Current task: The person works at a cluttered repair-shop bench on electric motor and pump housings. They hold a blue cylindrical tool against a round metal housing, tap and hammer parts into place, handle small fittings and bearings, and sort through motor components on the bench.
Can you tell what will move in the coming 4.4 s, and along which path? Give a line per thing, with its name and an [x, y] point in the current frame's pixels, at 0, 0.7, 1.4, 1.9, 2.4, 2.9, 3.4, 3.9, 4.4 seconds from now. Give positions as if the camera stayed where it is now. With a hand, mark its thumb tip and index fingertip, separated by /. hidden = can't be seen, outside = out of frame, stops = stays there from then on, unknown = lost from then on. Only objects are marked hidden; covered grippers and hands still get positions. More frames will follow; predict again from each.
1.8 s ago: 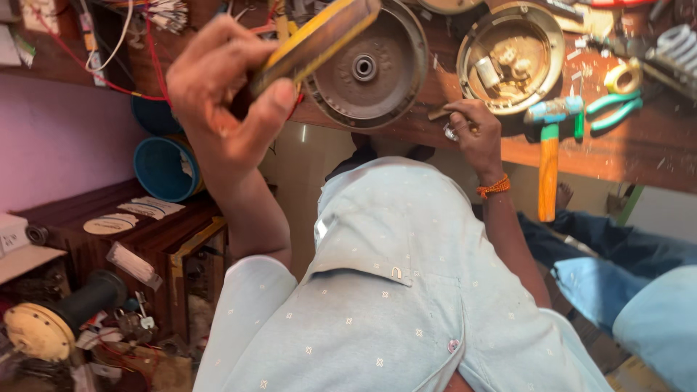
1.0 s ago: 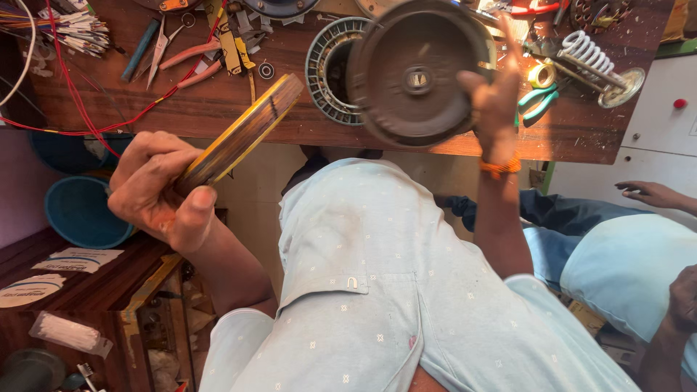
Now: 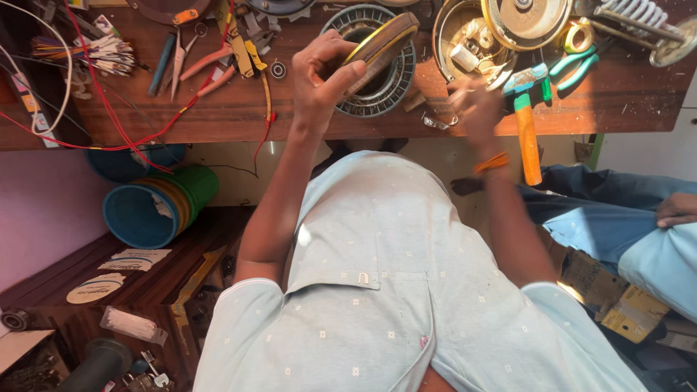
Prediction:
yellow-edged metal rotor ring: [374, 52] [376, 31] [388, 33] [395, 26] [389, 21] [382, 11] hidden hidden hidden
small brown piece of sandpaper: [414, 102] [435, 107] [426, 115] [415, 86] [401, 85] hidden hidden hidden [391, 78]
left hand: [359, 67]/[363, 57] [392, 36]/outside [404, 34]/[392, 22] [409, 35]/outside [403, 29]/outside [386, 16]/outside [407, 16]/[400, 12] [405, 12]/[399, 17] [397, 19]/[391, 16]
right hand: [460, 93]/[454, 82] [453, 87]/[443, 79] [446, 113]/[440, 104] [449, 81]/[456, 69] [421, 88]/[417, 73] [396, 37]/[398, 25] [386, 56]/[389, 44] [366, 84]/[384, 60] [373, 62]/[377, 52]

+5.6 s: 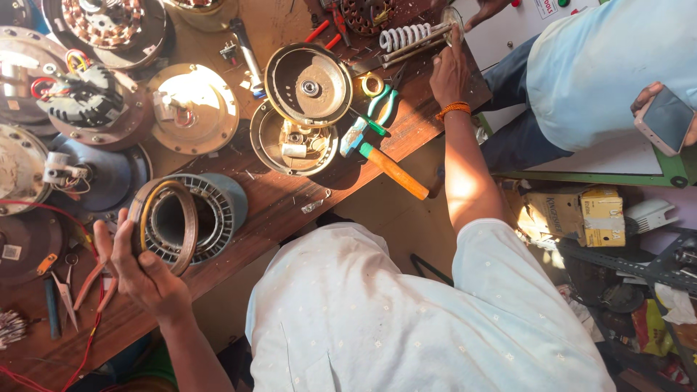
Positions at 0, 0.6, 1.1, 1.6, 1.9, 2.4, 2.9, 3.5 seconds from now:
small brown piece of sandpaper: hidden hidden hidden [318, 136] [280, 207] [259, 206] [232, 203] hidden
left hand: [138, 253]/[126, 220] [129, 255]/[107, 226] [121, 257]/[102, 225] [130, 237]/[120, 203] [151, 217]/[158, 193] [162, 191]/[165, 164] [197, 168]/[187, 137] [191, 159]/[180, 133]
right hand: [433, 50]/[438, 53] [418, 53]/[418, 60] [455, 68]/[447, 57] [326, 131]/[316, 126] [285, 208]/[280, 205] [290, 194]/[287, 185] [240, 208]/[230, 198] [227, 188]/[212, 171]

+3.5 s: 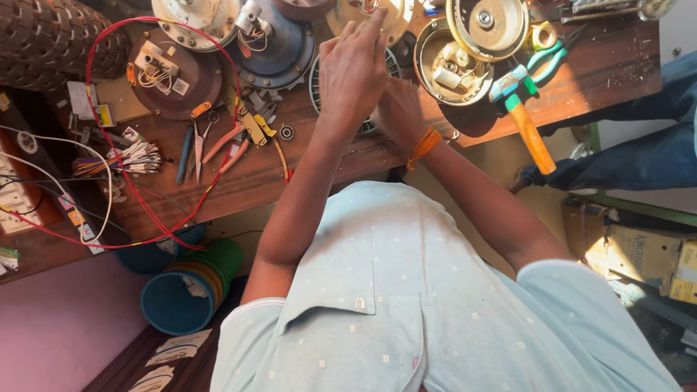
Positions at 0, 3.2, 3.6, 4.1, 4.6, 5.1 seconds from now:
left hand: [378, 39]/[375, 10] [389, 54]/[385, 61] [397, 34]/[388, 1] [389, 25]/outside [385, 51]/[372, 11] [391, 19]/outside
right hand: [374, 92]/[371, 68] [384, 100]/[381, 90] [370, 112]/[370, 71] [366, 89]/[361, 67] [347, 94]/[348, 76] [371, 72]/[366, 42]

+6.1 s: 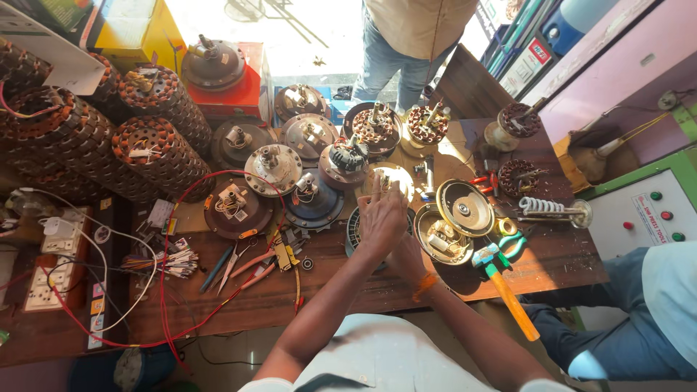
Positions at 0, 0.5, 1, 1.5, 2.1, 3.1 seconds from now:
left hand: [403, 199]/[395, 184] [405, 205]/[396, 185] [402, 208]/[396, 190] [406, 213]/[394, 190] [402, 201]/[395, 181] [401, 208]/[393, 186]
right hand: [386, 234]/[388, 216] [389, 230]/[391, 219] [391, 230]/[393, 220] [391, 232]/[392, 222] [388, 225]/[390, 214] [395, 258]/[396, 245]

